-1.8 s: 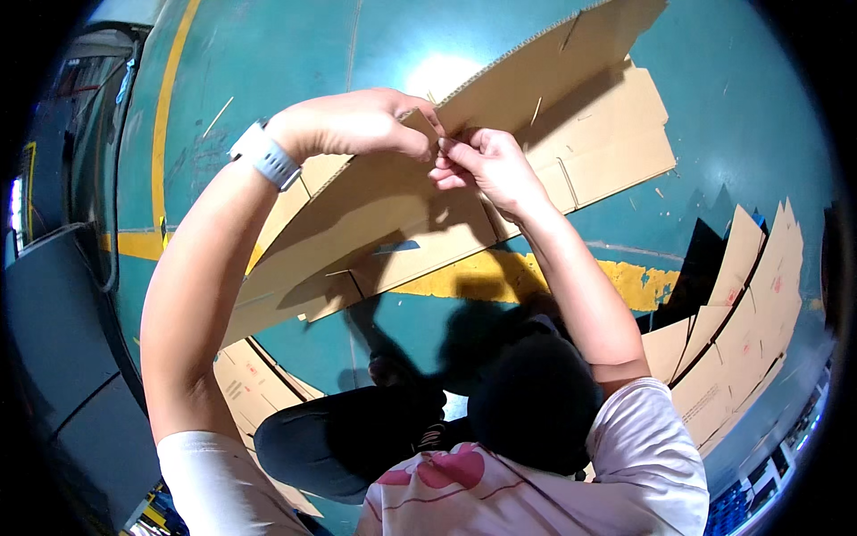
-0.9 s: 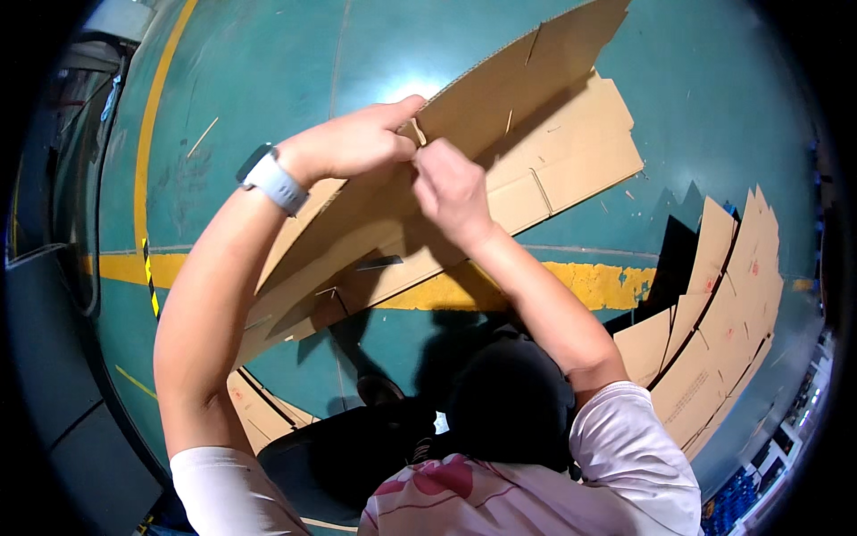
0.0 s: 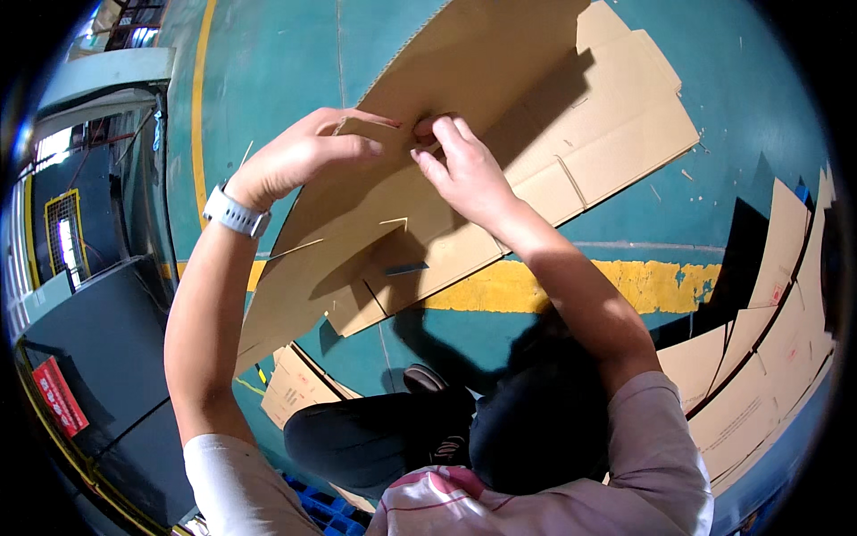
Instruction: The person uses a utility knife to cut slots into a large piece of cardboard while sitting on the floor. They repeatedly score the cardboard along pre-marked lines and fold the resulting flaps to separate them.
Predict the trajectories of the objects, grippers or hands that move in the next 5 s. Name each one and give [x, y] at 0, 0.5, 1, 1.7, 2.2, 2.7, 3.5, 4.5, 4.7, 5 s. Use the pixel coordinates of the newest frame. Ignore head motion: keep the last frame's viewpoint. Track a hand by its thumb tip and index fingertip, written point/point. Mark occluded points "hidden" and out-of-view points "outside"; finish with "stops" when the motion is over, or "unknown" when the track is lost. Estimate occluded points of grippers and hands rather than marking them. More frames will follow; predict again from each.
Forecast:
slotted brown cardboard sheet: [395, 181] [416, 159] [400, 168] [344, 229] [349, 178] [313, 145] [334, 66] stops
slotted brown cardboard sheet: [516, 181] [516, 181] [516, 181] [516, 181] [516, 181] [516, 181] [469, 170] [405, 163] [410, 169] [429, 160]
flat metal knife blade: [406, 268] [406, 268] [406, 268] [406, 268] [406, 268] [406, 268] [404, 275] [603, 104] [589, 67] [555, 41]
left hand: [376, 147]/[394, 128] [375, 148]/[396, 130] [378, 141]/[396, 121] [385, 124]/[398, 117] [280, 190]/[275, 184] [346, 206]/[348, 184] [425, 132]/[411, 119] [281, 342]/[278, 336] [291, 381]/[283, 363] [412, 75]/[382, 45]
right hand: [417, 156]/[428, 135] [421, 156]/[432, 139] [414, 145]/[425, 144] [414, 127]/[422, 125] [500, 178]/[506, 177] [431, 275]/[430, 263] [426, 275]/[427, 270] [602, 140]/[597, 128] [593, 103]/[593, 89] [566, 80]/[570, 64]

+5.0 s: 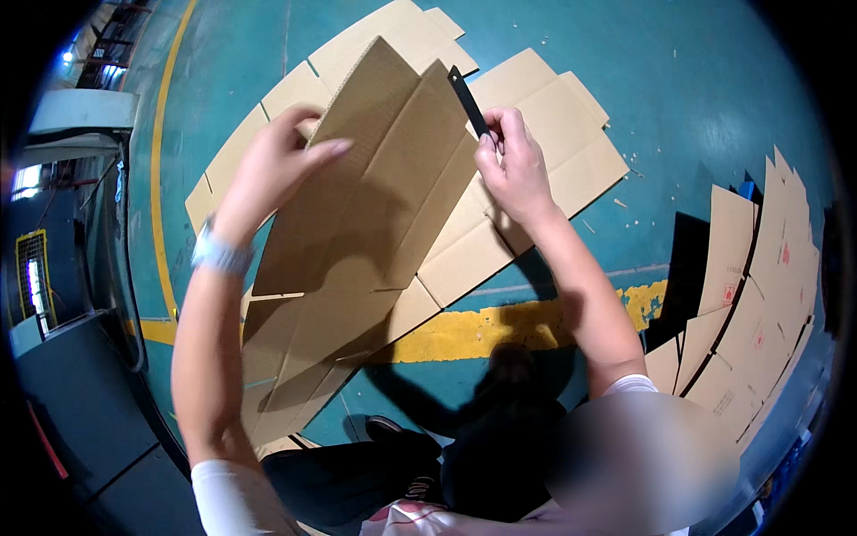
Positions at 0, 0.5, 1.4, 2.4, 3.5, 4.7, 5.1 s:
slotted brown cardboard sheet: [348, 241] [399, 198] [407, 187] [424, 181] [414, 179] [429, 181] [429, 178]
flat metal knife blade: [469, 105] [533, 93] [544, 100] [541, 89] [542, 93] [573, 80] [560, 70]
left hand: [340, 152]/[315, 121] [441, 103]/[435, 79] [456, 93]/[448, 70] [449, 90]/[436, 69] [483, 71]/[469, 58] [501, 69]/[481, 57] [479, 72]/[455, 53]
right hand: [484, 140]/[487, 123] [539, 125]/[544, 103] [549, 129]/[556, 116] [543, 110]/[540, 78] [548, 121]/[542, 86] [575, 95]/[573, 73] [559, 87]/[557, 65]

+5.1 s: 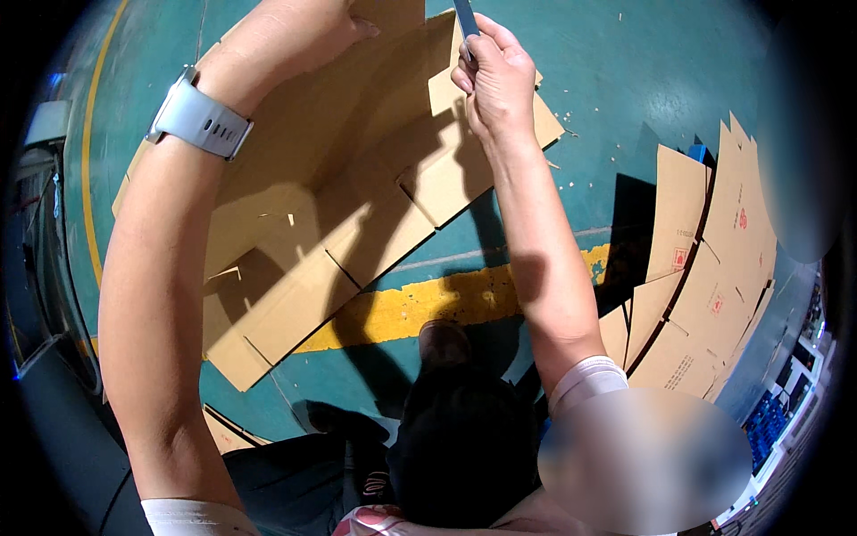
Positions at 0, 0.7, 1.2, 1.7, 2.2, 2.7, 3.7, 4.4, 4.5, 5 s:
flat metal knife blade: [466, 17] [465, 19] [451, 32] [470, 23] [468, 27] [461, 29] [448, 39] [447, 41] [449, 41] [436, 48]
left hand: [367, 27]/[342, 11] [371, 31]/[347, 24] [365, 31]/[342, 22] [365, 30]/[339, 25] [366, 31]/[341, 24] [369, 28]/[350, 20] [372, 31]/[353, 19] [382, 28]/[389, 1] [381, 29]/[386, 1] [372, 29]/[365, 9]
right hand: [466, 37]/[466, 15] [457, 37]/[464, 18] [441, 54]/[449, 32] [460, 39]/[466, 19] [458, 44]/[462, 25] [451, 43]/[456, 24] [438, 62]/[447, 38] [437, 64]/[445, 40] [437, 64]/[447, 39] [427, 76]/[437, 47]

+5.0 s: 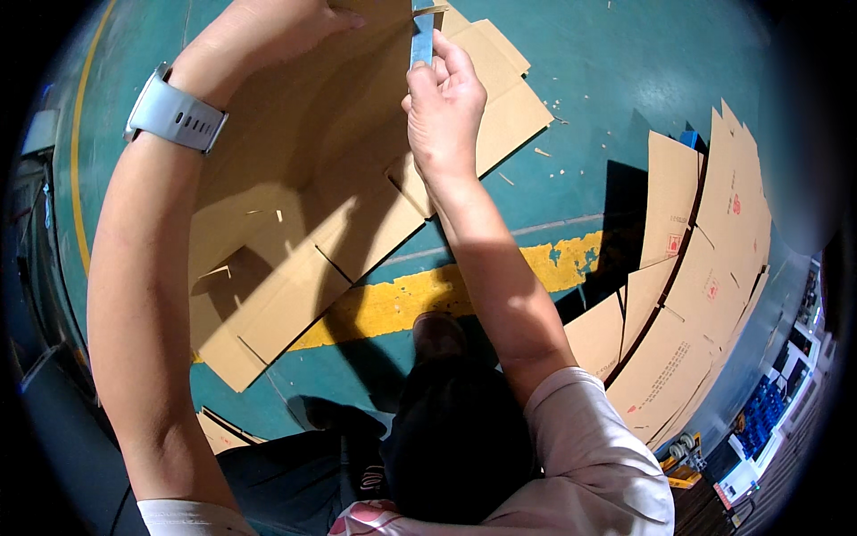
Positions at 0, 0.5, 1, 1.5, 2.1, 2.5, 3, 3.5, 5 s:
slotted brown cardboard sheet: [288, 150] [272, 145] [197, 226] [209, 235] [212, 234] [214, 237] [215, 236] [211, 242] [190, 278]
flat metal knife blade: [422, 38] [495, 52] [246, 221] [240, 183] [241, 181] [238, 189] [237, 170] [244, 173] [206, 229]
left hand: [356, 19]/outside [350, 16]/[329, 12] [165, 194]/[155, 182] [197, 152]/[193, 144] [201, 136]/[193, 144] [203, 136]/[194, 150] [201, 137]/[196, 146] [196, 144]/[196, 146] [151, 242]/[153, 240]
right hand: [413, 65]/[423, 37] [484, 71]/[505, 45] [289, 247]/[243, 218] [266, 204]/[231, 173] [273, 212]/[239, 182] [269, 214]/[234, 186] [269, 188]/[223, 168] [287, 206]/[244, 178] [240, 250]/[203, 229]

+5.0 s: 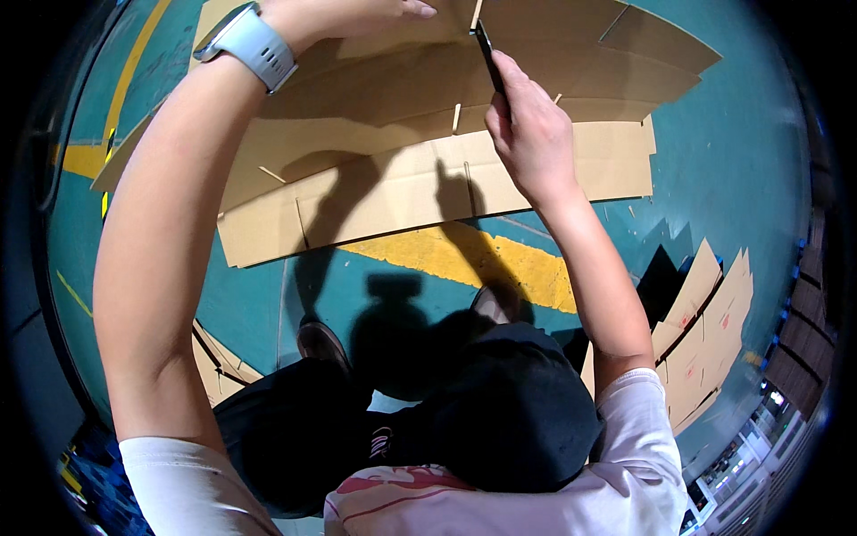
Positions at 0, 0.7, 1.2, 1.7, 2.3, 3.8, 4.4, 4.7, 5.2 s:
slotted brown cardboard sheet: [402, 78] [413, 84] [407, 82] [413, 82] [403, 90] [397, 98] [391, 99] [397, 96] [400, 95]
left hand: [421, 12]/[404, 14] [468, 23]/[463, 15] [465, 25]/[457, 18] [461, 21]/[453, 15] [467, 22]/[451, 13] [460, 24]/[445, 17] [464, 27]/[447, 18] [467, 27]/[448, 14] [461, 25]/[442, 11]
right hand: [493, 103]/[496, 58] [486, 117]/[491, 69] [508, 116]/[508, 70] [496, 108]/[495, 61] [490, 106]/[485, 64] [480, 96]/[486, 48] [482, 102]/[486, 55] [492, 119]/[495, 72] [500, 93]/[490, 49]

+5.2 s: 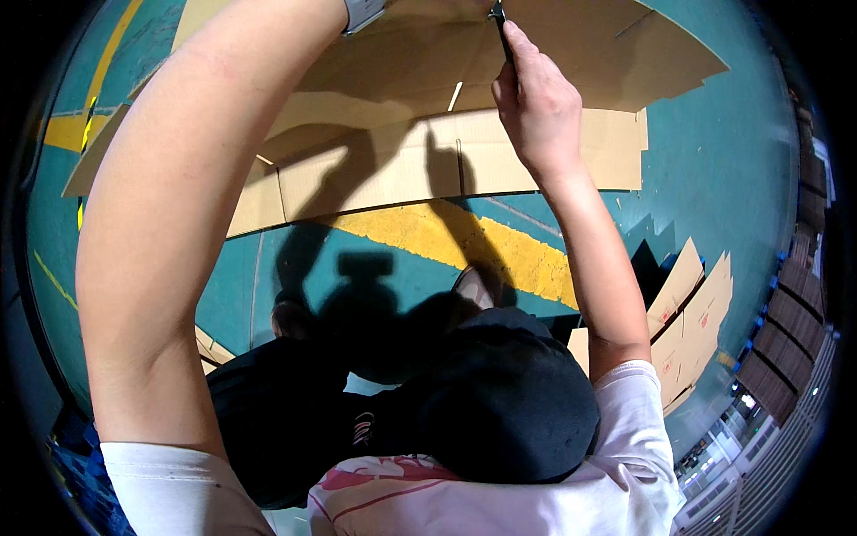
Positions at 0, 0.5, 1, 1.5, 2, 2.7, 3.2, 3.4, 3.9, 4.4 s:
slotted brown cardboard sheet: [402, 62] [403, 62] [407, 63] [406, 57] [393, 67] [453, 50] stops
flat metal knife blade: [505, 38] [503, 41] [501, 46] [515, 109] [432, 144] [379, 60] [375, 64] [375, 68] [387, 62] [383, 59]
left hand: outside [487, 1]/outside [486, 2]/outside outside [286, 52]/[259, 47] outside outside stops
right hand: [507, 70]/[504, 24] [506, 78]/[506, 31] [493, 93]/[505, 45] [514, 151]/[519, 106] [455, 189]/[443, 140] [396, 113]/[385, 56] [383, 94]/[368, 49] [386, 106]/[370, 62] [399, 114]/[388, 58] [400, 86]/[377, 44]

